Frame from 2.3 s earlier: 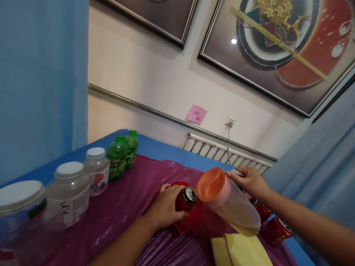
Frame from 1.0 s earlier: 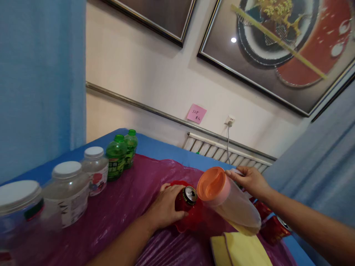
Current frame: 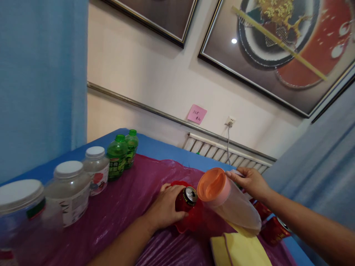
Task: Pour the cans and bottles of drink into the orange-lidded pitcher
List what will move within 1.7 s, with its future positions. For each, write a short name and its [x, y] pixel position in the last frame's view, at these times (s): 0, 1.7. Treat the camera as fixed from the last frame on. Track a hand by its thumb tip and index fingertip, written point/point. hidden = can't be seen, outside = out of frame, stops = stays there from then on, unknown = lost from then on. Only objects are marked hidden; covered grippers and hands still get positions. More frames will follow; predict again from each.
clear pitcher with orange lid: [229, 202] [220, 184]
red drink can: [186, 200] [183, 193]
left hand: [185, 216]/[190, 192] [183, 204]/[184, 181]
right hand: [225, 172]/[241, 181] [241, 171]/[240, 185]

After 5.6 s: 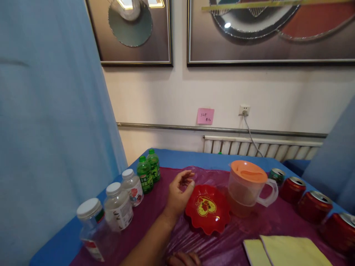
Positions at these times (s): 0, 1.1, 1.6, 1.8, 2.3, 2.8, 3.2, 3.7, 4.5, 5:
clear bottle with red label and green neck band: [98, 235] [96, 239] [188, 175] [191, 166] [197, 177] [201, 180] [204, 182] [201, 179] [203, 183] [204, 184]
white bottle cap: [89, 208] [76, 212] [174, 145] [192, 147] [214, 180] [222, 185] [224, 187] [240, 200] [232, 235] [232, 235]
left hand: [193, 182]/[191, 173] [116, 227]/[91, 246] [192, 172]/[182, 168] [195, 171]/[184, 162] [190, 180]/[191, 170] [191, 184]/[197, 173] [194, 186]/[199, 173] [196, 186]/[197, 172] [204, 191]/[199, 178] [205, 195]/[199, 179]

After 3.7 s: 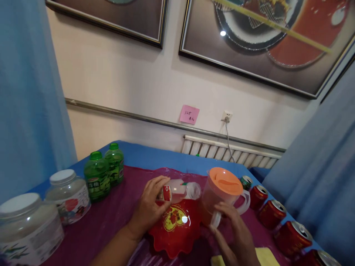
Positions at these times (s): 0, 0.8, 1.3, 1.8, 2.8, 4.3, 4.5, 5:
clear pitcher with orange lid: [221, 196] [221, 196] [219, 196] [221, 190] [218, 176] stops
clear bottle with red label and green neck band: [174, 191] [176, 194] [177, 195] [177, 198] [179, 202] stops
white bottle cap: [216, 219] [201, 263] [201, 263] hidden hidden hidden hidden hidden
left hand: [166, 199]/[170, 181] [176, 204]/[172, 188] [175, 209]/[171, 189] [177, 214]/[173, 191] [180, 222]/[176, 196] [180, 223]/[176, 198] stops
right hand: [212, 225]/[212, 210] [228, 245]/[231, 238] [243, 191]/[242, 204] [237, 163]/[243, 177] [222, 149]/[235, 157] [219, 150]/[239, 155] stops

